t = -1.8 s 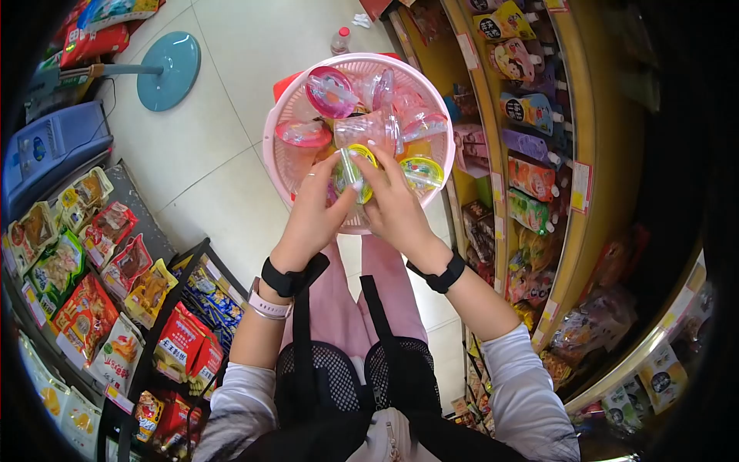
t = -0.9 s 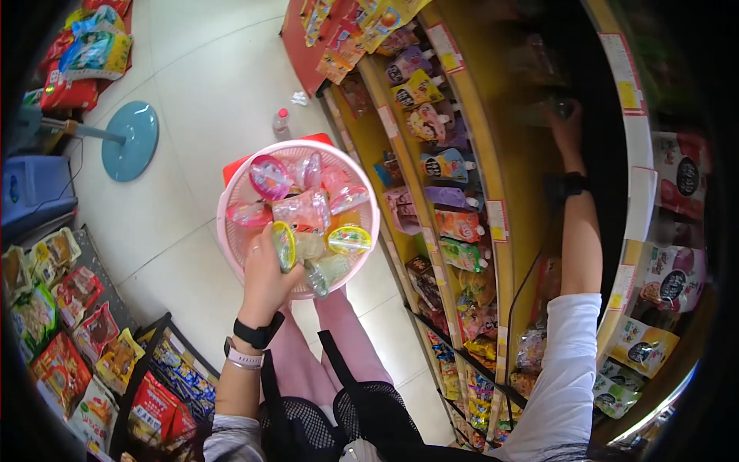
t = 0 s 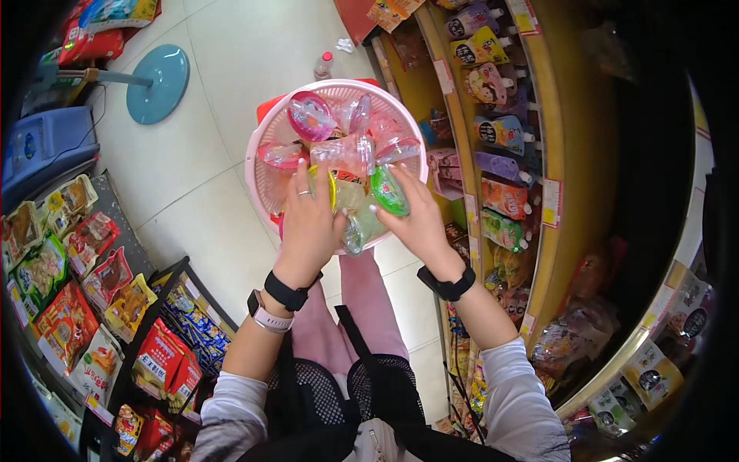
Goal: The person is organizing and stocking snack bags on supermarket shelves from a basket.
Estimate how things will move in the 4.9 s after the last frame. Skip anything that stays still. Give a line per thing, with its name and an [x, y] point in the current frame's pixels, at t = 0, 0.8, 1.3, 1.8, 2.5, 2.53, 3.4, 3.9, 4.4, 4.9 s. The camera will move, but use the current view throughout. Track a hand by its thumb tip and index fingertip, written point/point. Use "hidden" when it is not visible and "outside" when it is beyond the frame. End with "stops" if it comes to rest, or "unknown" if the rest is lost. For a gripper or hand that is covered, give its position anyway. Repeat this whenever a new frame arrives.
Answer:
purple-lidded clear jelly cup: hidden [616, 41] [608, 38] [581, 131] [389, 125] [388, 125] [388, 112] stops
yellow-lidded jelly cup: [337, 191] [319, 193] [319, 193] [323, 186] [334, 190] [333, 190] [305, 201] [461, 146] [594, 28] outside
left hand: [341, 209]/[325, 157] [393, 221]/[415, 193] [397, 235]/[409, 191] [351, 215]/[344, 175] [335, 215]/[331, 163] [335, 215]/[331, 163] [303, 221]/[290, 165] [449, 186]/[479, 87] [590, 54]/[607, 35] [570, 27]/outside
right hand: [384, 207]/[400, 162] [615, 40]/[634, 34] [603, 17]/[620, 36] [601, 122]/[631, 118] [375, 124]/[395, 78] [374, 124]/[398, 79] [398, 111]/[430, 72] [445, 186]/[449, 140] [589, 39]/[588, 26] [548, 2]/outside

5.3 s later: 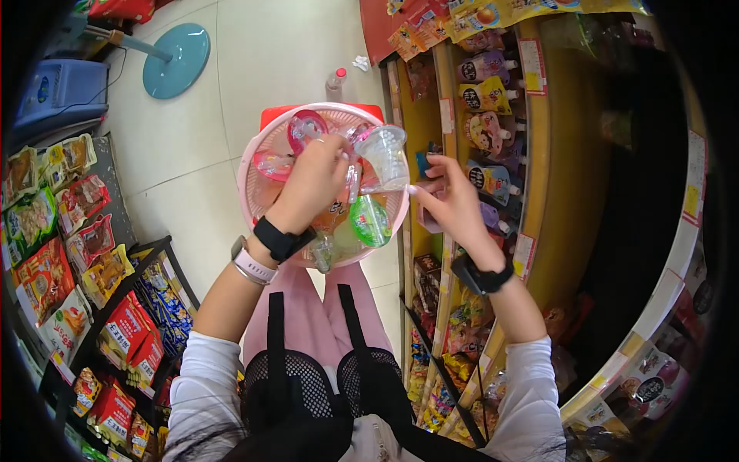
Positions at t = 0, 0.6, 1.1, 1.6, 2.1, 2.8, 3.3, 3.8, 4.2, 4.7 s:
purple-lidded clear jelly cup: [383, 156] [421, 164] [601, 172] [608, 120] [616, 119] stops
green-lidded jelly cup: [365, 224] [365, 224] [365, 224] [365, 224] [365, 224] [359, 218] [556, 217] [594, 157] [589, 100] [587, 107]
left hand: [346, 154]/[349, 144] [399, 164]/[388, 118] [604, 195]/[628, 173] [608, 140]/[625, 132] [440, 207]/[459, 183] [330, 214]/[343, 178] [520, 231]/[560, 186] [566, 194]/[603, 170] [561, 141]/[601, 115] [358, 190]/[373, 156]
right hand: [420, 184]/[434, 155] [419, 172]/[445, 139] [593, 173]/[624, 161] [633, 125]/[614, 97] [545, 185]/[587, 178] [352, 233]/[371, 187] [540, 229]/[588, 191] [584, 164]/[616, 141] [583, 109]/[609, 81] [443, 215]/[466, 188]

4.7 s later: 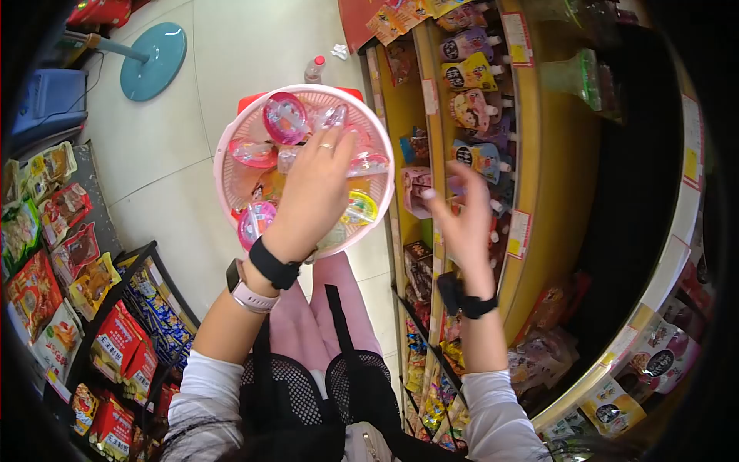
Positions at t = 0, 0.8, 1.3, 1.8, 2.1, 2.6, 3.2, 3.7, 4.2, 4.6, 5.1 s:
red-lidded pink jelly cup: [291, 159] [351, 162] [594, 233] [598, 192] [606, 164] [599, 159] [599, 159] [599, 159] [599, 159] [599, 159] [606, 161]
green-lidded jelly cup: [331, 237] [331, 237] [331, 237] [331, 237] [331, 237] [331, 237] [301, 243] [388, 232] [594, 211] [587, 172] [588, 161]
left hand: [340, 169]/[354, 131] [353, 177]/[358, 131] [582, 247]/[605, 229] [591, 211]/[610, 192] [597, 183]/[612, 163] [340, 237]/[355, 205] [274, 251]/[282, 205] [381, 253]/[386, 197] [590, 254]/[608, 228] [591, 219]/[599, 194] [584, 199]/[604, 180]
right hand: [433, 192]/[456, 162] [358, 183]/[381, 152] [588, 223]/[607, 215] [600, 185]/[610, 176] [606, 155]/[620, 154] [567, 195]/[597, 202] [306, 265]/[300, 212] [371, 263]/[412, 204] [586, 225]/[612, 222] [568, 192]/[591, 182] [621, 174]/[613, 164]

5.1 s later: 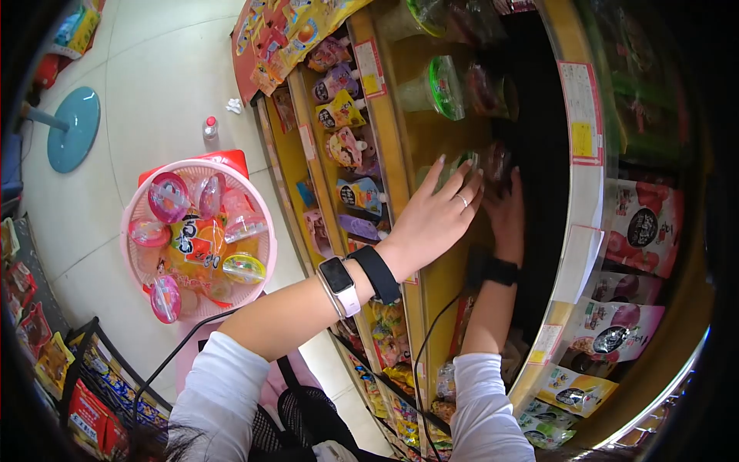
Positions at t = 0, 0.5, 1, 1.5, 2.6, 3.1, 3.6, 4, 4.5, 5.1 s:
yellow-lidded jelly cup: [244, 269] [244, 269] [244, 269] [244, 269] [244, 269] [238, 266] [251, 284] [458, 278] [487, 226] [486, 212]
left hand: [457, 214]/[477, 189] [459, 208]/[470, 188] [474, 204]/[495, 173] [439, 126]/[463, 102] [330, 243]/[339, 207] [199, 290]/[192, 262] [225, 287]/[214, 255] [419, 293]/[441, 267] [473, 252]/[490, 229] [404, 280]/[425, 261]
right hand: [511, 172]/[502, 163] [479, 166]/[494, 146] [505, 170]/[517, 158] [453, 195]/[476, 173] [409, 231]/[426, 217] [233, 278]/[250, 237] [247, 302]/[264, 256] [433, 282]/[484, 254] [480, 225]/[497, 210] [485, 219]/[517, 213]

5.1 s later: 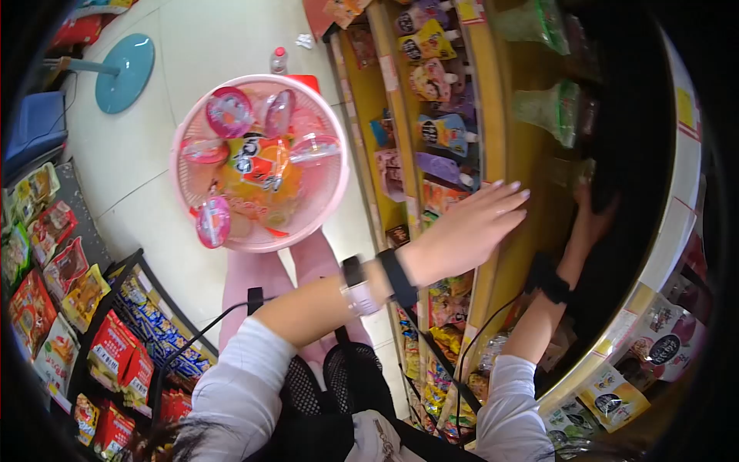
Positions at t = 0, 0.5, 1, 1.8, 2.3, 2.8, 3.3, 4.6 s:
red-lidded pink jelly cup: [312, 142] [312, 145] [325, 181] [555, 203] [563, 192] [556, 197] [545, 196] [545, 196]
magenta-lidded jelly cup: [214, 221] [214, 221] [214, 221] [214, 221] [214, 221] [214, 221] [214, 221] [533, 293]
left hand: [494, 225]/[520, 207] [289, 168]/[278, 141] [298, 179]/[299, 147] [553, 234]/[574, 215] [551, 228]/[575, 208] [549, 216]/[570, 210] [397, 204]/[417, 174] [513, 326]/[542, 298]
right hand: [574, 180]/[604, 183] [323, 167]/[321, 134] [329, 186]/[345, 171] [568, 233]/[559, 214] [600, 203]/[586, 196] [587, 183]/[579, 174] [471, 251]/[476, 249] [527, 306]/[527, 293]

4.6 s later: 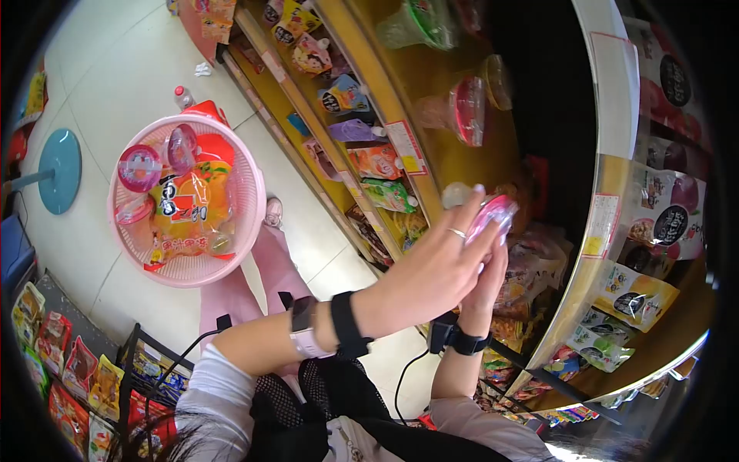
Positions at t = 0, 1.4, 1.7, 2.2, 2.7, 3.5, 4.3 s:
magenta-lidded jelly cup: [485, 217] [508, 144] stops
red-lidded pink jelly cup: [134, 211] [135, 209] [138, 209] [144, 244] [458, 221] [485, 183] [485, 183]
left hand: [468, 261]/[487, 217] [151, 212]/[135, 197] [145, 210]/[122, 196] [155, 260]/[132, 239] [450, 251]/[474, 230] [458, 221]/[478, 193] [147, 168]/[124, 154]
right hand: [486, 233]/[482, 219] [204, 219]/[208, 212] [165, 217]/[170, 211] [175, 234]/[179, 219] [473, 225]/[467, 201] [510, 208]/[494, 183] [161, 200]/[167, 191]

